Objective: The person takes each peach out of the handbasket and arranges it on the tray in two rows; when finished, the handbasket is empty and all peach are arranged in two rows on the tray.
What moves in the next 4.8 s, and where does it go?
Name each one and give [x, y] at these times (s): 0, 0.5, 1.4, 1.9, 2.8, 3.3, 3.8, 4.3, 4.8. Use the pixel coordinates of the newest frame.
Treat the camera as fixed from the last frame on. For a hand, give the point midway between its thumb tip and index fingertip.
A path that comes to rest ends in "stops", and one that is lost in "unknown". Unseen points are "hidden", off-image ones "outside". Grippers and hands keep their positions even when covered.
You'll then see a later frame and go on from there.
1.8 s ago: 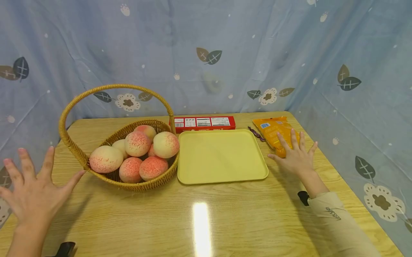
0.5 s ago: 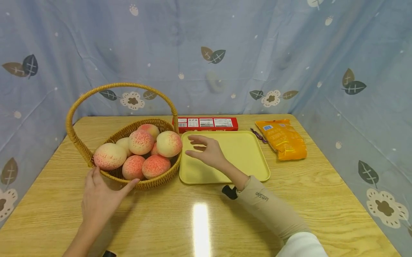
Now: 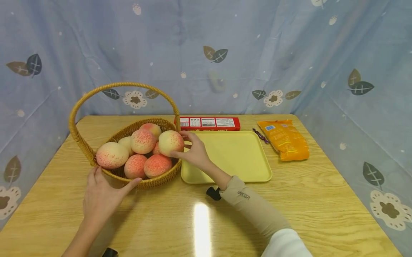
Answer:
pink and cream peach: [171, 143] [171, 143] [197, 128] [200, 136] [196, 136] [193, 135] stops
right hand: [174, 143] [172, 145] [198, 127] [199, 135] [198, 134] [195, 134] [196, 130] [158, 160] [158, 169]

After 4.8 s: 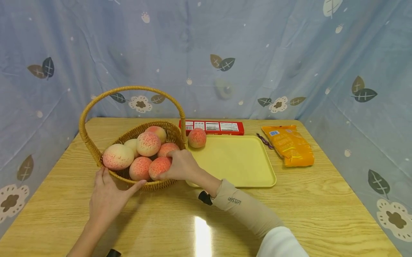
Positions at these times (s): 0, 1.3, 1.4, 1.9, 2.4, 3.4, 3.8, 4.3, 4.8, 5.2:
pink and cream peach: [162, 168] [207, 136] [211, 138] [220, 141] [218, 141] [215, 138] stops
right hand: [162, 171] [209, 135] [212, 136] [219, 141] [219, 138] [217, 135] [210, 130] [176, 152] [166, 152] [166, 155]

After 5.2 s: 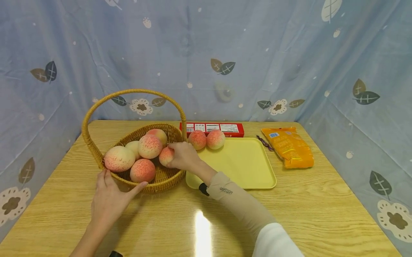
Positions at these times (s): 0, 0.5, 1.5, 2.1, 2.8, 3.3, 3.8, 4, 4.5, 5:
pink and cream peach: [169, 157] [180, 147] [231, 141] [237, 141] stops
pink and cream peach: [150, 146] [150, 146] [150, 146] [150, 146] [150, 146] [150, 146] [150, 146] [150, 146] [171, 161] [169, 157]
right hand: [167, 157] [181, 145] [236, 136] [239, 138] [239, 140] [236, 135] [196, 146] [179, 154] [169, 161] [168, 157]

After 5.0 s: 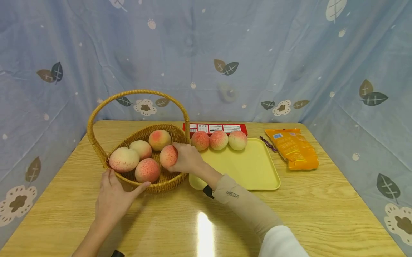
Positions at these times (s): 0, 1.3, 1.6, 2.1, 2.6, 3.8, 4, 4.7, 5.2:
pink and cream peach: [171, 157] [212, 139] [225, 136] [246, 132] [258, 134] [256, 138] stops
right hand: [170, 157] [214, 138] [228, 136] [248, 131] [260, 133] [258, 136] [258, 131] [187, 151] [150, 168]

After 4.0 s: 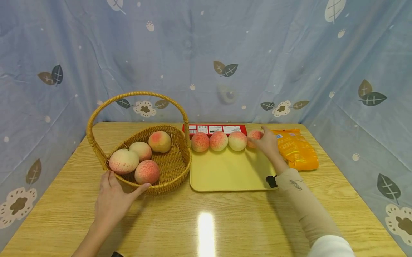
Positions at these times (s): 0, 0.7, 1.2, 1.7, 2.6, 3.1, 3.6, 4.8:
pink and cream peach: [147, 173] [147, 173] [147, 173] [146, 172] [174, 155] [197, 154] [205, 156] [202, 163]
right hand: [257, 132] [187, 153] [150, 170] [145, 173] [174, 155] [199, 153] [205, 156] [198, 148]

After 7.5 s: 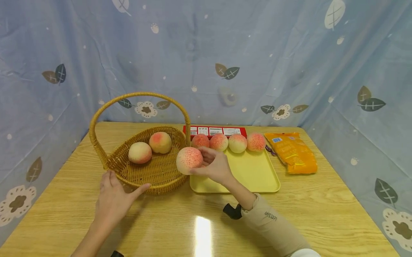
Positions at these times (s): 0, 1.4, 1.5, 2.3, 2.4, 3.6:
pink and cream peach: [189, 161] [226, 163] [225, 164] [223, 165] [223, 165] [225, 161]
right hand: [195, 160] [229, 163] [227, 164] [225, 165] [225, 163] [159, 142]

